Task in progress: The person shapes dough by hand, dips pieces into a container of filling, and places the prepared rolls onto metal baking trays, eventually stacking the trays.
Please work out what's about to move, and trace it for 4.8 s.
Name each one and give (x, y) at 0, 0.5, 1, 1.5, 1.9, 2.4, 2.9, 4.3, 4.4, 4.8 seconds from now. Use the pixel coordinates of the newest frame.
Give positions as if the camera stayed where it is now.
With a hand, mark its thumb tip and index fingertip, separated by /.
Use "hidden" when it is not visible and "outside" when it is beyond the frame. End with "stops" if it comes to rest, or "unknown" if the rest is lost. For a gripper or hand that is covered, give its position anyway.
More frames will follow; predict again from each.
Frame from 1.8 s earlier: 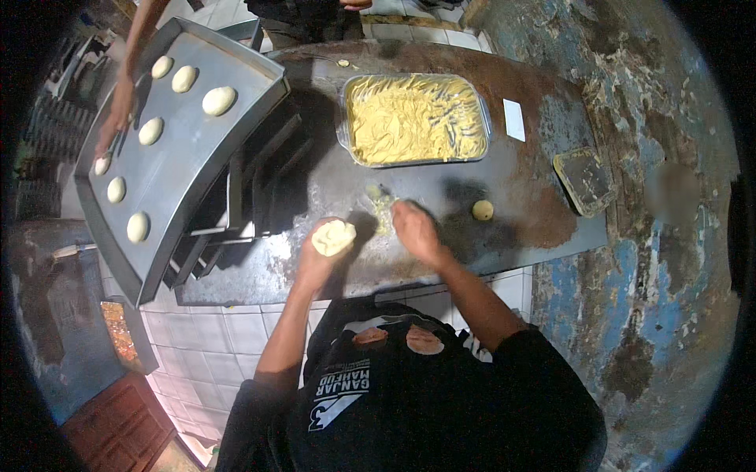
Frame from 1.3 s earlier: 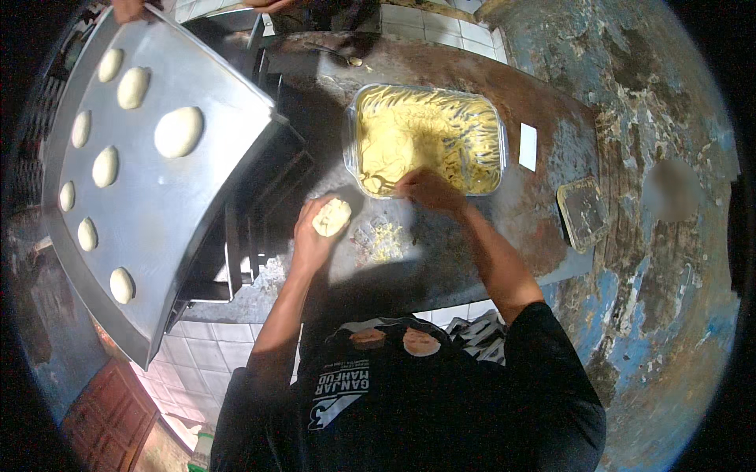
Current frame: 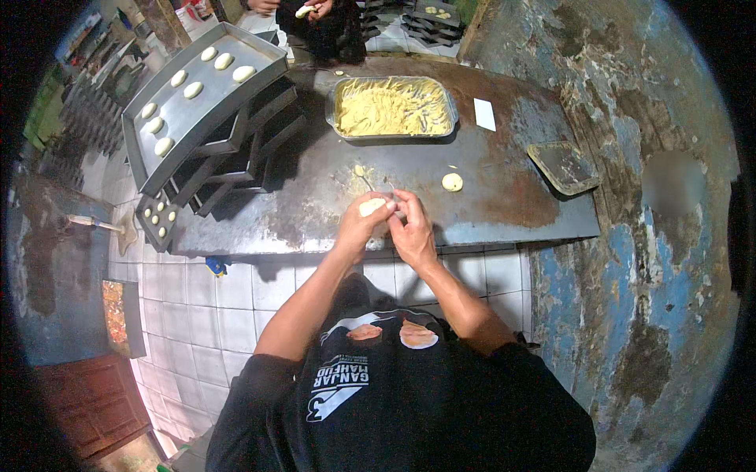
metal baking tray: (198, 100) (198, 100) (198, 100) (198, 100) (198, 100) (198, 100) (187, 125) (196, 95) (193, 99) (121, 167)
pale dough ball: (372, 206) (347, 248) (286, 219) (187, 112) (192, 111) (198, 111) (198, 111) (198, 111) (194, 116) (124, 174)
left hand: (394, 207)/(391, 199) (368, 245)/(372, 230) (277, 193)/(297, 185) (170, 150)/(155, 132) (122, 218)/(113, 215) (129, 179)/(131, 182) (143, 188)/(150, 186) (155, 157)/(167, 156) (151, 168)/(161, 165) (114, 243)/(117, 241)
right hand: (391, 213)/(396, 186) (359, 245)/(357, 212) (291, 212)/(296, 176) (183, 115)/(193, 115) (201, 124)/(192, 115) (235, 106)/(231, 103) (369, 209)/(368, 187) (164, 222)/(149, 209) (180, 239)/(166, 226) (202, 248)/(198, 239)

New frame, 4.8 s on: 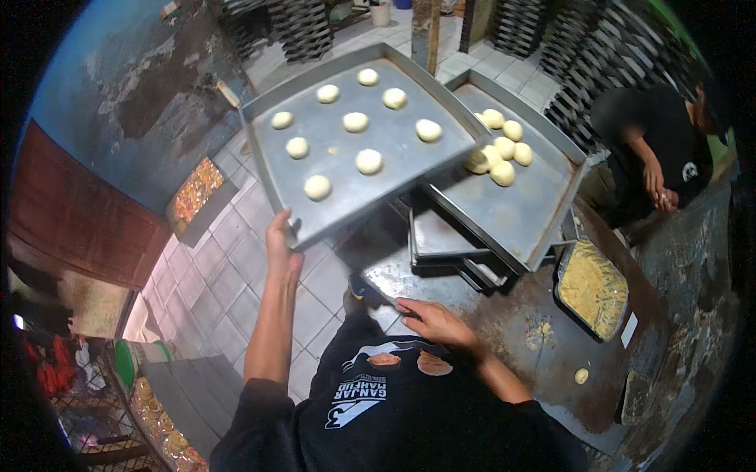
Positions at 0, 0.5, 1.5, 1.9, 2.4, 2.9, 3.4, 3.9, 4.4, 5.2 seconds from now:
metal spoon: (541, 342) (541, 342) (541, 342) (541, 342) (541, 342) (541, 342) (541, 342) (541, 342) (544, 344) (553, 304)
metal baking tray: (354, 136) (263, 106) (316, 138) (382, 225) stops
pale dough ball: (369, 162) (289, 129) (337, 162) (341, 170) (341, 170) (341, 170) hidden hidden hidden hidden
pale dough ball: (502, 172) (502, 172) (502, 172) (502, 172) (502, 172) (501, 175) (546, 259) (541, 386) (499, 373) (546, 288)
left hand: (287, 211)/(289, 206) (262, 178)/(262, 179) (328, 224)/(329, 224) (305, 263)/(309, 264) (367, 244)/(372, 233) (470, 230)/(475, 204) (522, 250)/(522, 232) (557, 358)/(551, 362) (496, 383)/(503, 367) (547, 300)/(549, 269)
right hand: (407, 322)/(400, 301) (349, 249)/(355, 226) (343, 247)/(358, 228) (340, 279)/(344, 267) (450, 336)/(452, 330) (510, 189)/(505, 173) (541, 272)/(550, 260) (542, 387)/(546, 376) (534, 363)/(534, 359) (557, 309)/(556, 313)

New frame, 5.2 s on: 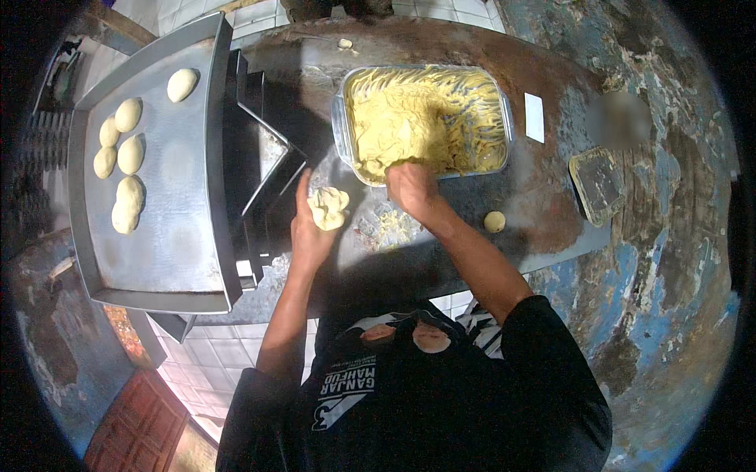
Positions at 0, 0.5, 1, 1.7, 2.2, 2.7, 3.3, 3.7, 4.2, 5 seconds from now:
metal spoon: (382, 176) (373, 187) (403, 219) (415, 249) stops
pale dough ball: (327, 208) (348, 185) (368, 227) (400, 271) (422, 311) (437, 338) (436, 350) (433, 372) (376, 394) (107, 249)
left hand: (346, 212)/(316, 175) (366, 189)/(337, 167) (381, 233)/(370, 213) (415, 282)/(400, 249) (445, 315)/(435, 283) (456, 347)/(454, 322) (449, 344)/(443, 320) (452, 372)/(428, 338) (356, 414)/(353, 355) (167, 357)/(162, 340)
right hand: (392, 179)/(396, 183) (381, 210)/(377, 200) (416, 247)/(413, 233) (416, 254)/(419, 222) (443, 307)/(453, 291) (453, 323)/(464, 286) (448, 348)/(455, 320) (447, 363)/(449, 334) (368, 398)/(367, 373) (110, 255)/(102, 227)

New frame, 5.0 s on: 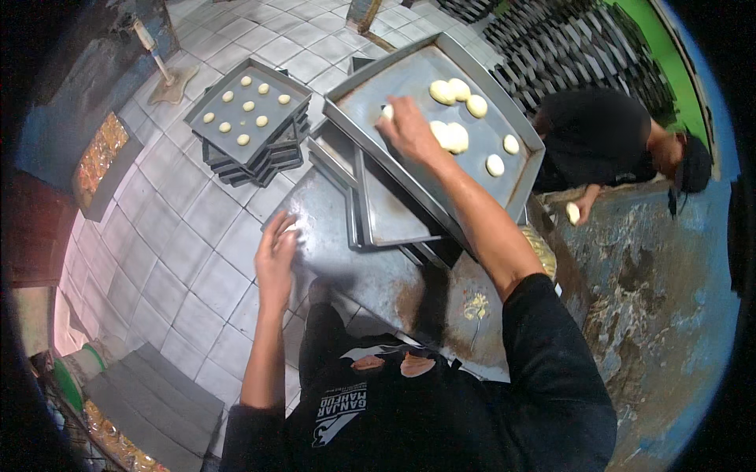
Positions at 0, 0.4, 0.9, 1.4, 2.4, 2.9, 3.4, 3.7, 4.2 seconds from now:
metal spoon: (477, 323) (477, 323) (477, 323) (472, 319) (462, 311) (486, 272) (493, 276) (482, 313) hidden
pale dough ball: (455, 138) (455, 138) (493, 158) (530, 311) (459, 312) (471, 265) (489, 262) (471, 275) (483, 332)
left hand: (291, 232)/(283, 214) (268, 209)/(259, 180) (429, 155)/(429, 139) (536, 294)/(528, 303) (465, 327)/(468, 306) (481, 275)/(482, 256) (501, 274)/(496, 255) (482, 288)/(481, 272) (500, 355)/(497, 338)
right hand: (381, 118)/(393, 100) (385, 90)/(379, 84) (499, 154)/(496, 151) (524, 320)/(534, 309) (464, 324)/(463, 321) (497, 279)/(497, 283) (497, 290)/(496, 283) (487, 325)/(492, 317) (510, 357)/(523, 345)

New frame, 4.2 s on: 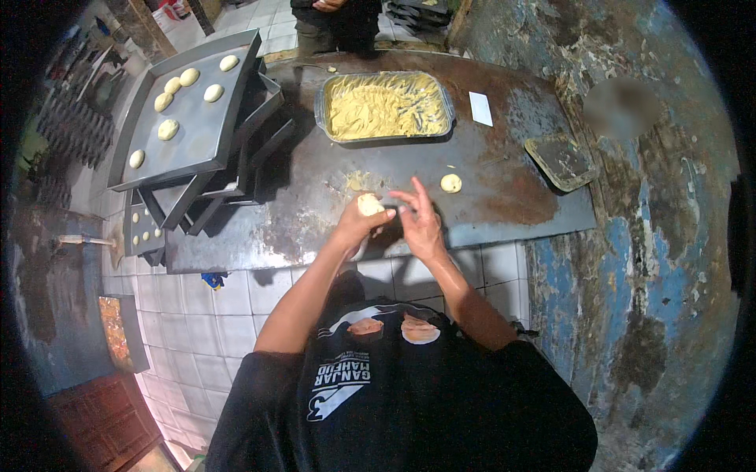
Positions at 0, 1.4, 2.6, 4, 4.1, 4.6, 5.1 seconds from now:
metal spoon: hidden (366, 197) (366, 197) (366, 197) (366, 197) (364, 158) (357, 150)
pale dough ball: (370, 205) (238, 236) (160, 154) stops
pale dough ball: (189, 77) hidden (184, 83) (328, 278) (323, 264) (310, 196) (306, 161)
left hand: (392, 214)/(381, 199) (223, 228)/(246, 198) (144, 253)/(136, 238) (340, 279)/(340, 267) (336, 272)/(331, 254) (323, 201)/(313, 179) (318, 161)/(309, 149)
right hand: (402, 206)/(407, 180) (241, 234)/(245, 222) (172, 84)/(178, 91) (335, 264)/(334, 263) (353, 222)/(353, 222) (373, 168)/(374, 167) (371, 144)/(376, 148)

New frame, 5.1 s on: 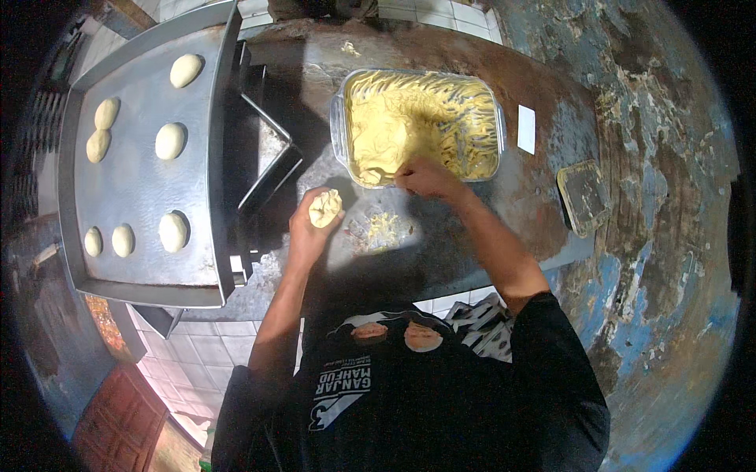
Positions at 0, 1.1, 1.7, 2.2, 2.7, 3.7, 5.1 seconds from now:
metal spoon: (383, 176) hidden (391, 252) stops
pale dough ball: (325, 208) (395, 275) (417, 346) (421, 352) (379, 378) (109, 206) (167, 286)
pale dough ball: (480, 225) (480, 225) (480, 225) (480, 225) (480, 225) hidden (426, 239)
left hand: (342, 213)/(328, 191) (400, 292)/(397, 261) (437, 340)/(431, 325) (434, 349)/(431, 327) (400, 367)/(386, 337) (124, 331)/(114, 294) (409, 294)/(400, 276)
right hand: (405, 177)/(410, 181) (420, 262)/(427, 233) (435, 338)/(450, 328) (432, 347)/(444, 320) (397, 377)/(388, 359) (129, 181)/(138, 151) (439, 246)/(441, 240)

